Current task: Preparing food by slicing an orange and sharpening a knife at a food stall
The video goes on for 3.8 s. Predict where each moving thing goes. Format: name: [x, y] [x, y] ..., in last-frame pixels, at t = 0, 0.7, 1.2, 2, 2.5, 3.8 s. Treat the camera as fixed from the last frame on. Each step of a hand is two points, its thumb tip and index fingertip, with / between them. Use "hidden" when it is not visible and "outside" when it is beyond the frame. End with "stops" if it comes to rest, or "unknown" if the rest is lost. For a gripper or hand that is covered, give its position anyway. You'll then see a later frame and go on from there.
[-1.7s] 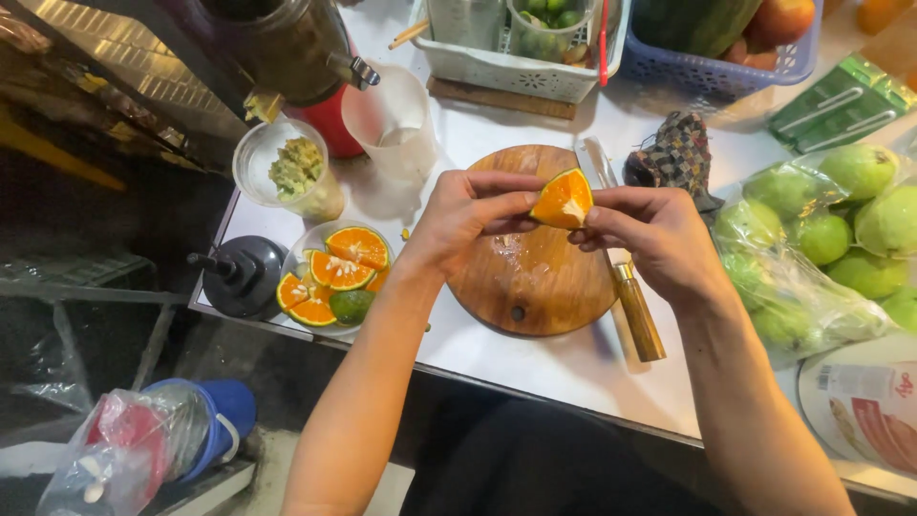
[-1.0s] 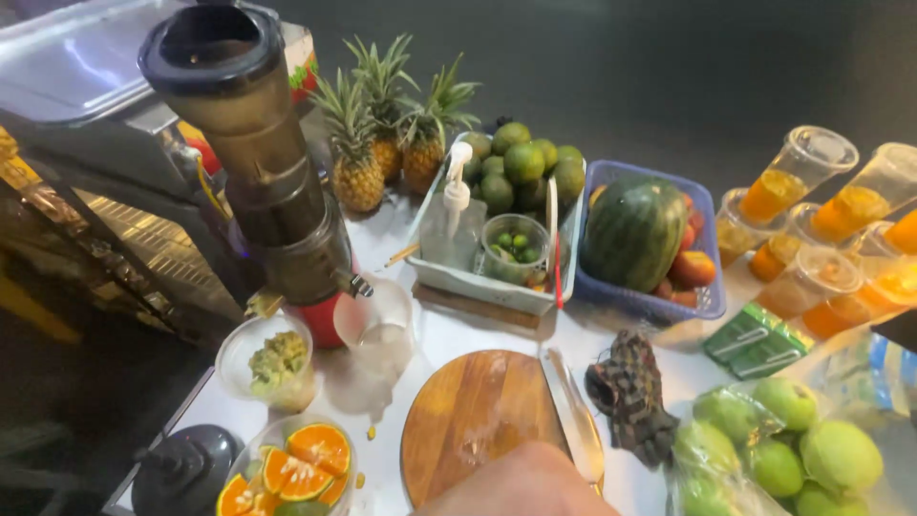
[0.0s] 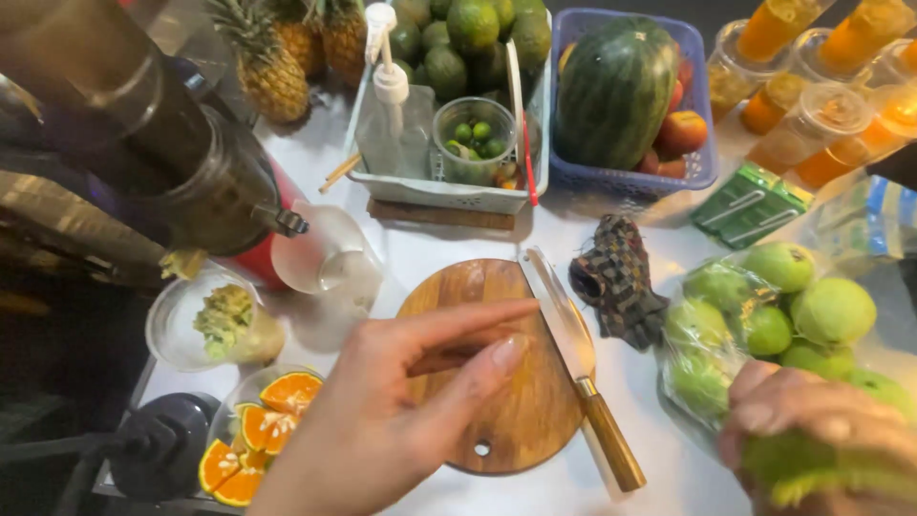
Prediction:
orange wedge with green peel: [810, 467] [634, 350] stops
knife with wooden handle: [577, 361] [569, 350] [691, 390] [636, 348] [636, 379] [636, 379]
round wooden cutting board: [487, 367] [487, 367] [487, 367] [487, 367] [487, 367] [466, 421]
dark checkered cloth: [618, 281] [618, 281] [618, 281] [629, 315] [628, 404] [542, 350]
left hand: [508, 353]/[537, 302] [453, 367]/[465, 355] [526, 347]/[526, 298] [626, 294]/[591, 330] [615, 433]/[624, 396] [377, 471]/[424, 424]
right hand: [767, 406]/[744, 412] [577, 423]/[605, 369] [665, 469]/[694, 433] [633, 410]/[647, 366] [632, 385]/[621, 383] [551, 371]/[541, 334]

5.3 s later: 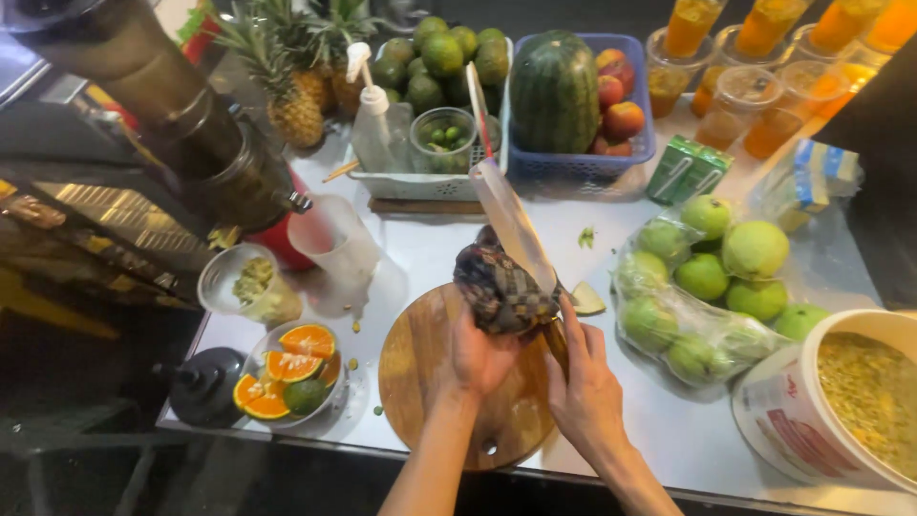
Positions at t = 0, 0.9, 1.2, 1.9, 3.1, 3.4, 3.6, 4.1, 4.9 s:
knife with wooden handle: [536, 265] [612, 326] [470, 366] outside outside outside outside outside outside
dark checkered cloth: [502, 287] [437, 245] [455, 264] stops
left hand: [490, 288]/[515, 272] [439, 250]/[424, 266] [394, 340]/[419, 323] outside outside outside outside outside outside
right hand: [554, 360]/[570, 301] [637, 409]/[643, 348] [497, 323]/[502, 282] outside outside outside outside outside outside

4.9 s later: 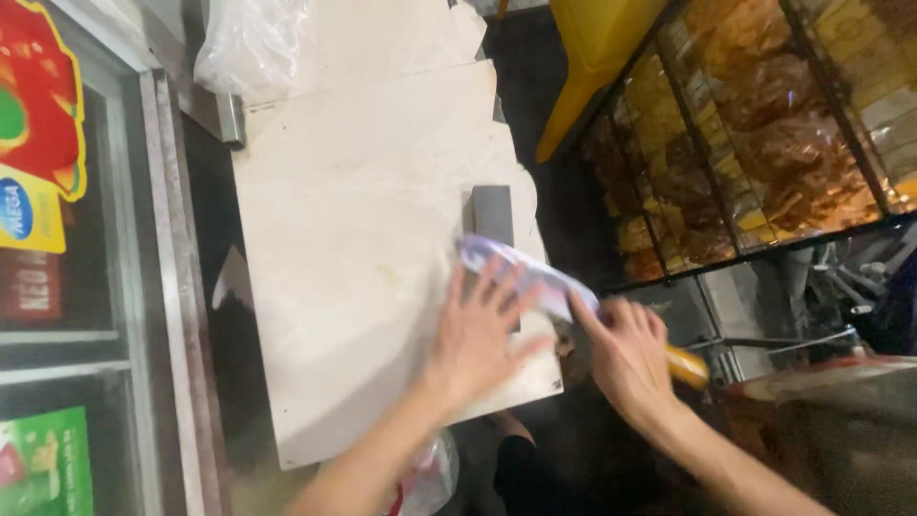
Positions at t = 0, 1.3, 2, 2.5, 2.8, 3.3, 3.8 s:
knife with wooden handle: [573, 298] outside outside outside outside outside outside
right hand: [605, 342]/[574, 298] outside outside outside outside outside outside

